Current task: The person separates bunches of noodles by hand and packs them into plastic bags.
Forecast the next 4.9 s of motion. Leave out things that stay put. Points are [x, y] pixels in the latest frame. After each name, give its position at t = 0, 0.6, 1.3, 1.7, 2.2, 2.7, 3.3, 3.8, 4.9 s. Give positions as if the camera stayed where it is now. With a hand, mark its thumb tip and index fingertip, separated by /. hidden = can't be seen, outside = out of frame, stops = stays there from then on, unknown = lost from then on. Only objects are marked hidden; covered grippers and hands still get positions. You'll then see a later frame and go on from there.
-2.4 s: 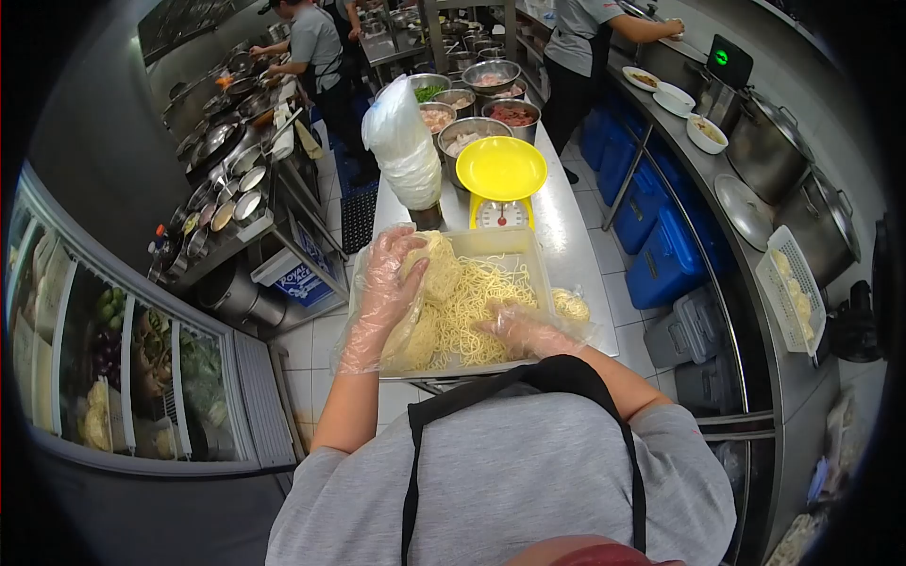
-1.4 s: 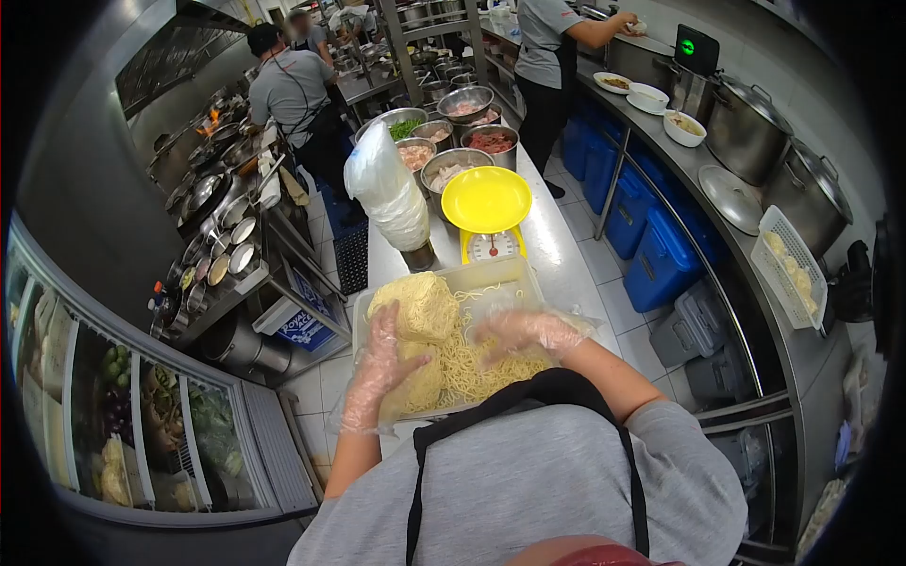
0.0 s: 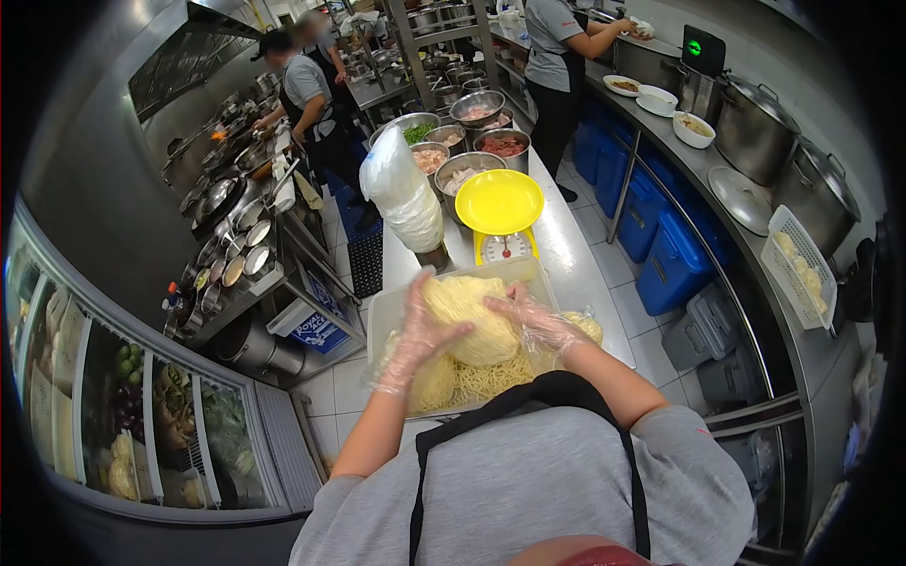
large bunch of yellow noodles: [471, 317] [481, 316] [490, 306] [487, 330] [491, 327] [500, 327] [495, 314] [496, 335] [486, 322]
left hand: [470, 326]/[429, 276] [488, 358]/[489, 279] [497, 335]/[480, 288] [494, 359]/[470, 323] [503, 339]/[453, 288] [484, 280]/[493, 288] [496, 330]/[471, 289] [489, 306]/[469, 297] [493, 365]/[452, 290]
right hand: [492, 295]/[498, 288] [493, 363]/[470, 289] [496, 345]/[505, 279] [489, 282]/[485, 294] [490, 309]/[487, 281] [483, 323]/[497, 282] [504, 340]/[501, 285] [505, 320]/[513, 288] [497, 366]/[485, 304]

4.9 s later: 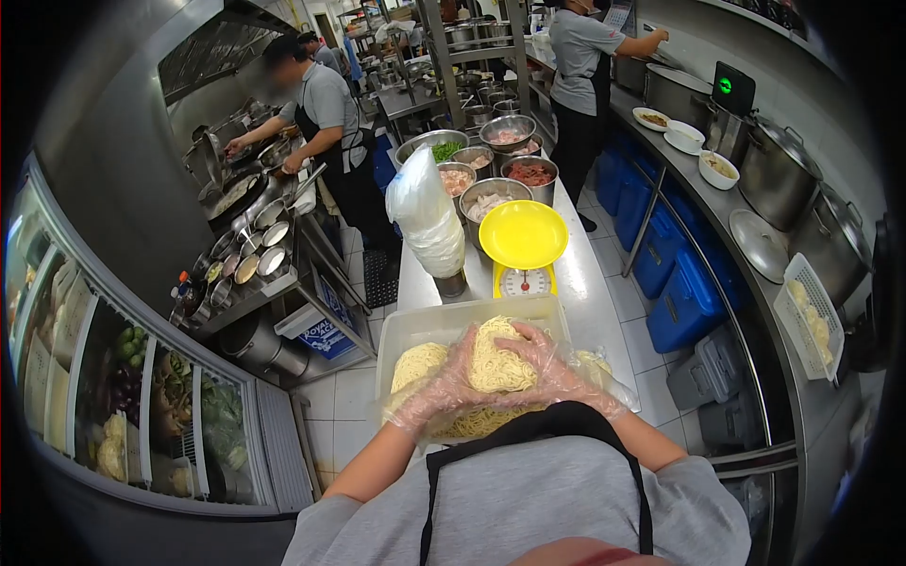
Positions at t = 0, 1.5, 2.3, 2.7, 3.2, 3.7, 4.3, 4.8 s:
large bunch of yellow noodles: [416, 374] [416, 374] [427, 388] [437, 354] [424, 358] stops
left hand: [502, 401]/[469, 322] [497, 392]/[488, 313] [417, 435]/[391, 381] [428, 376]/[418, 339] [476, 380]/[458, 332] [498, 344]/[481, 330] [485, 345]/[488, 334] [502, 363]/[478, 333]
right hand: [506, 402]/[501, 340] [504, 405]/[490, 332] [530, 354]/[530, 329] [536, 354]/[522, 322] [508, 365]/[517, 319] [506, 372]/[511, 315] [514, 380]/[507, 310] [515, 363]/[514, 320]

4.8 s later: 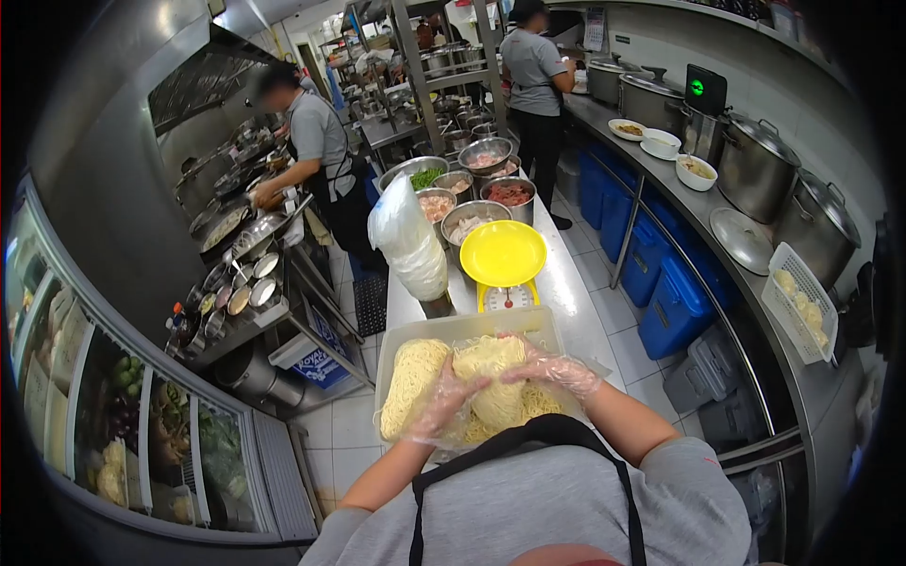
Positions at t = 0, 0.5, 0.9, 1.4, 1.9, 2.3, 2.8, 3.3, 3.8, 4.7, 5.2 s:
large bunch of yellow noodles: [493, 374] [500, 373] [488, 374] [484, 371] [502, 364] [491, 364] [493, 366] [479, 360] [481, 369] [497, 379] [498, 360]
left hand: [488, 378]/[464, 351] [498, 351]/[484, 338] [466, 336]/[471, 329] [459, 330]/[465, 327] [489, 340]/[480, 324] [493, 352]/[477, 333] [517, 359]/[507, 338] [480, 350]/[468, 334] [489, 371]/[452, 337] [489, 389]/[466, 349] [509, 379]/[472, 326]
right hand: [501, 377]/[498, 337] [495, 380]/[495, 339] [468, 376]/[468, 338] [463, 359]/[463, 322] [494, 354]/[509, 326] [495, 404]/[497, 357] [497, 387]/[507, 328] [472, 386]/[479, 322] [485, 406]/[488, 353] [506, 374]/[511, 362] [488, 361]/[506, 309]

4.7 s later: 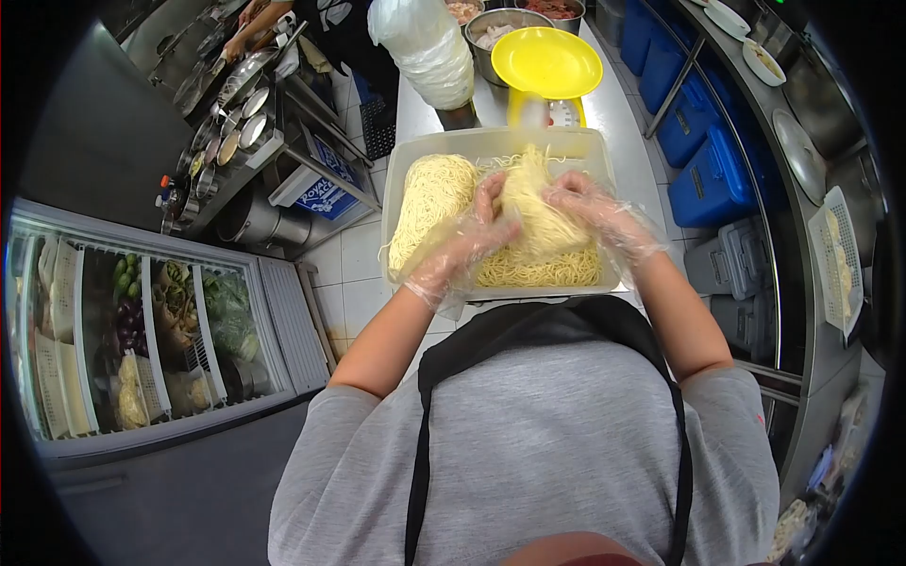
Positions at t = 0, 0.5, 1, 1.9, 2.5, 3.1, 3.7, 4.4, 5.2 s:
large bunch of yellow noodles: [535, 211] [538, 187] [556, 202] [544, 196] [536, 193] [536, 194] [544, 182] [535, 175] [535, 174]
left hand: [526, 223]/[496, 169] [553, 214]/[505, 141] [567, 246]/[507, 149] [550, 245]/[533, 173] [524, 247]/[499, 160] [538, 238]/[525, 165] [551, 253]/[528, 162] [536, 212]/[495, 148] [547, 195]/[507, 155]
right hand: [548, 206]/[552, 191] [528, 186]/[550, 125] [573, 249]/[550, 175] [530, 222]/[535, 161] [537, 245]/[544, 155] [543, 224]/[543, 160] [539, 199]/[566, 154] [558, 205]/[570, 134] [506, 232]/[529, 148]

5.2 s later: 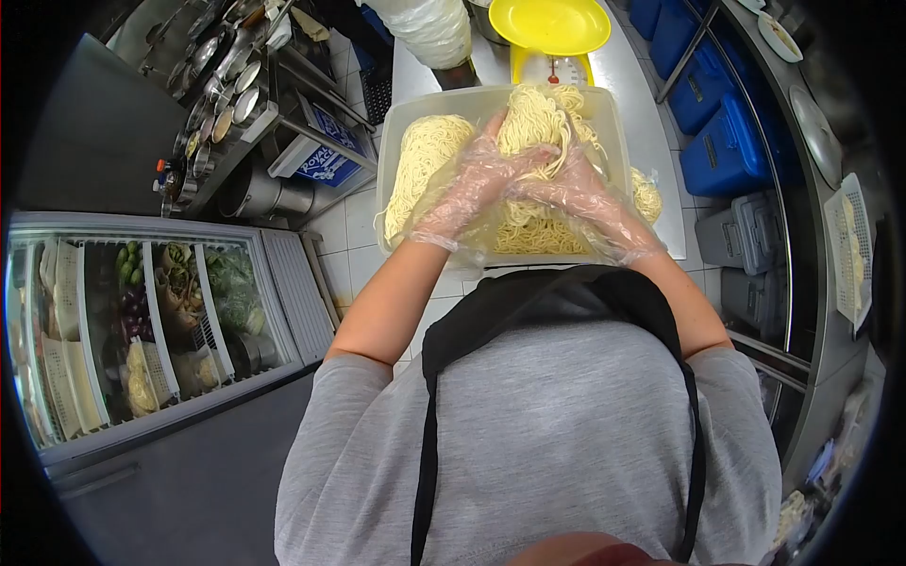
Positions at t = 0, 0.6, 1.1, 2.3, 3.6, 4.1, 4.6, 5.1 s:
large bunch of yellow noodles: [538, 133] [555, 152] [558, 162] [519, 134] [528, 141] [530, 142] [523, 141] [555, 165]
left hand: [552, 155]/[507, 113] [541, 214]/[531, 121] [554, 207]/[564, 120] [508, 152]/[494, 108] [482, 121]/[512, 114] [504, 158]/[490, 130] [516, 140]/[517, 127] [528, 141]/[513, 127]
right hand: [506, 196]/[531, 106] [552, 211]/[574, 126] [560, 204]/[569, 116] [530, 163]/[531, 88] [530, 182]/[550, 105] [522, 183]/[548, 102] [516, 181]/[535, 115] [567, 169]/[570, 118]

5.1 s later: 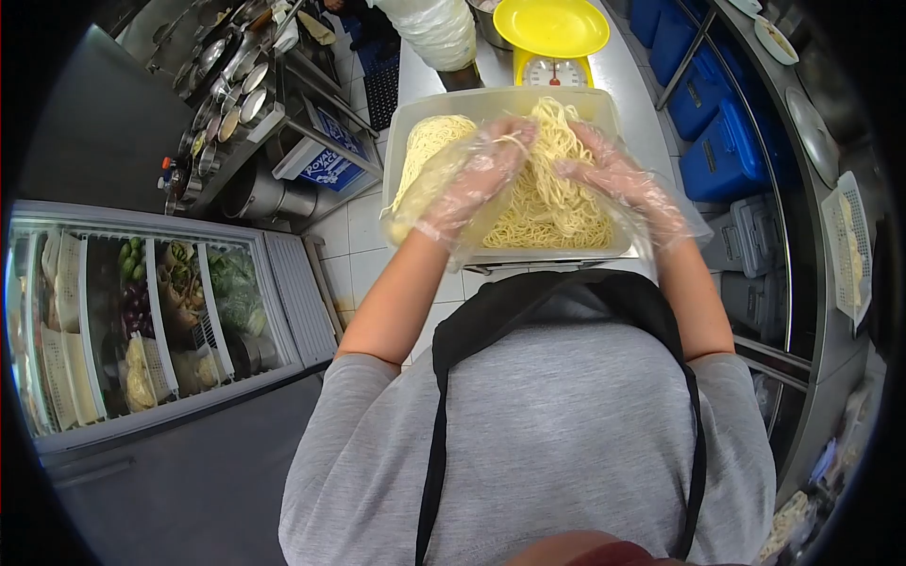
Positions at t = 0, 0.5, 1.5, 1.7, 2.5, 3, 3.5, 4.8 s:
large bunch of yellow noodles: [556, 160] [540, 159] [550, 145] [533, 151] [551, 133] [544, 154] [571, 166] [539, 149]
left hand: [531, 135]/[516, 125] [545, 188]/[507, 138] [531, 187]/[528, 158] [502, 179]/[486, 160] [543, 155]/[509, 107] [548, 145]/[543, 146] [586, 176]/[570, 119] [543, 187]/[522, 150]
right hand: [569, 161]/[571, 116] [545, 201]/[556, 121] [571, 150]/[548, 140] [535, 170]/[542, 142] [555, 176]/[561, 119] [540, 199]/[571, 114] [551, 184]/[582, 120] [539, 219]/[565, 114]

